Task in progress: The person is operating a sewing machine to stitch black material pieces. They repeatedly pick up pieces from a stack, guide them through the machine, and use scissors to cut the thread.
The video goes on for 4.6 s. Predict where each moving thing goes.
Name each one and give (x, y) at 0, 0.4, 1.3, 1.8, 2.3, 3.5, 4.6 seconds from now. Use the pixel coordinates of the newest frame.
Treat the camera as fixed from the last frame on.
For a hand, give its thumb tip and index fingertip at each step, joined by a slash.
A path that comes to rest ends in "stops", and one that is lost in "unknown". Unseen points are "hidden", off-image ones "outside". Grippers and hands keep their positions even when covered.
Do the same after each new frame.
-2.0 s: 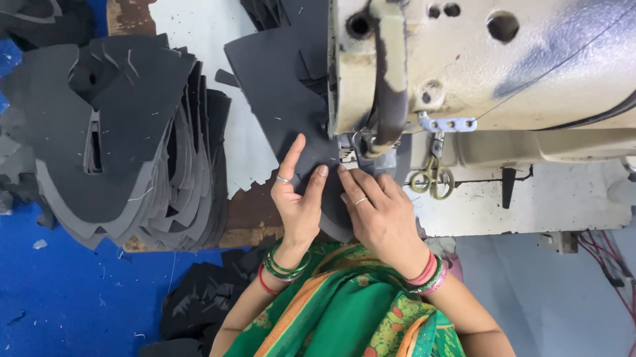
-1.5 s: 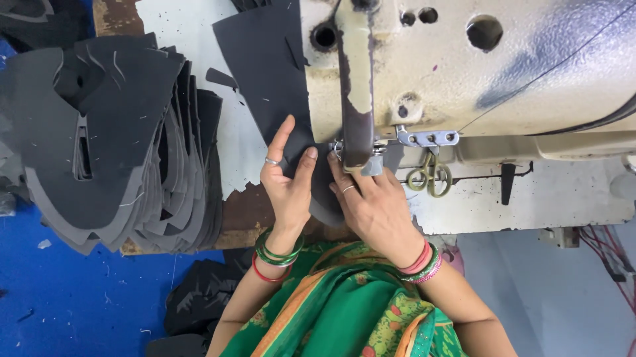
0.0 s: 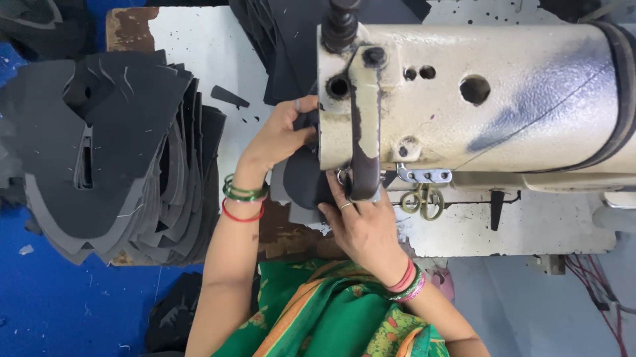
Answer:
black shoe upper piece with grey edge: (313, 149) (310, 159) (328, 177) (316, 187) (313, 178) (307, 156) (318, 90)
left hand: (319, 135)/(335, 109) (323, 119)/(324, 72) (331, 188)/(298, 149) (308, 173)/(315, 120) (310, 176)/(307, 158) (303, 124)/(305, 111) (68, 157)/(12, 176)
right hand: (324, 205)/(328, 171) (338, 208)/(339, 181) (369, 197)/(337, 170) (347, 203)/(330, 175) (339, 206)/(341, 193) (350, 210)/(326, 184) (377, 237)/(379, 226)

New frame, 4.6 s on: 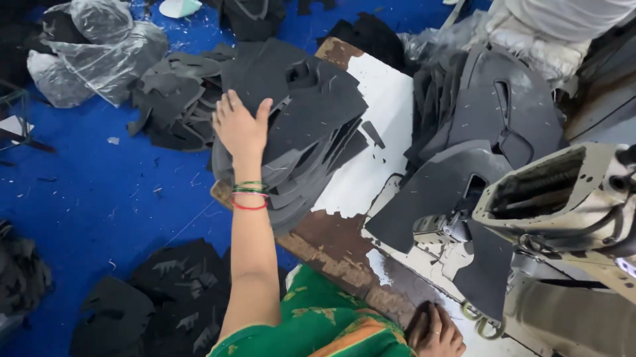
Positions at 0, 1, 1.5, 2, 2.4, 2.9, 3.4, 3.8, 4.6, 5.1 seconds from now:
black shoe upper piece with grey edge: (457, 196) (457, 196) (457, 196) (457, 196) (457, 196) (457, 196) (501, 135) (558, 117) (523, 150) (523, 150)
black shoe upper piece with grey edge: (278, 109) (353, 300) (452, 270) (451, 256) (444, 249) (440, 246) (431, 223) (431, 223) (431, 223) (433, 235)
brass-handled scissors: (487, 312) (487, 312) (487, 312) (487, 312) (487, 312) (487, 312) (488, 300) (533, 343) (498, 299) (531, 305)
left hand: (269, 99)/(227, 88) (344, 269)/(344, 272) (424, 252)/(420, 245) (432, 237)/(425, 229) (431, 230)/(424, 222) (398, 186)/(402, 197) (456, 162)/(444, 162) (470, 132)/(470, 138) (438, 111)/(439, 99) (420, 260)/(400, 208)
right hand: (425, 313)/(434, 305) (399, 350)/(405, 318) (469, 325)/(493, 308) (479, 303)/(494, 292) (470, 296)/(490, 285) (503, 316)/(515, 299) (473, 305)/(494, 302) outside/(509, 329) (480, 299)/(493, 289) (520, 302)/(533, 292)

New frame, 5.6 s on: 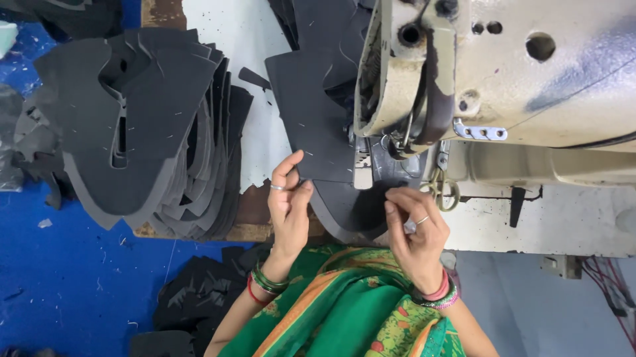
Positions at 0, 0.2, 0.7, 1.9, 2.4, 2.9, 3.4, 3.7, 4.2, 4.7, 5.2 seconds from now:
black shoe upper piece with grey edge: (353, 154) (355, 160) (355, 160) (354, 155) (354, 162) (357, 158) (357, 156) (352, 158) (349, 151) (345, 143) (337, 134)
left hand: (311, 187)/(299, 154) (317, 189)/(310, 156) (315, 190)/(325, 163) (346, 178)/(347, 166) (336, 187)/(343, 179) (321, 181)/(318, 147) (343, 177)/(337, 145) (341, 178)/(331, 144) (343, 169)/(333, 136) (345, 156)/(335, 121) (340, 139)/(334, 107)
right hand: (394, 202)/(399, 194) (413, 200)/(417, 186) (380, 215)/(371, 194) (372, 237)/(361, 199) (391, 236)/(364, 192) (392, 232)/(356, 188) (385, 222)/(377, 194) (383, 218)/(402, 186) (379, 212)/(398, 184) (383, 197)/(400, 166) (386, 186)/(396, 163)

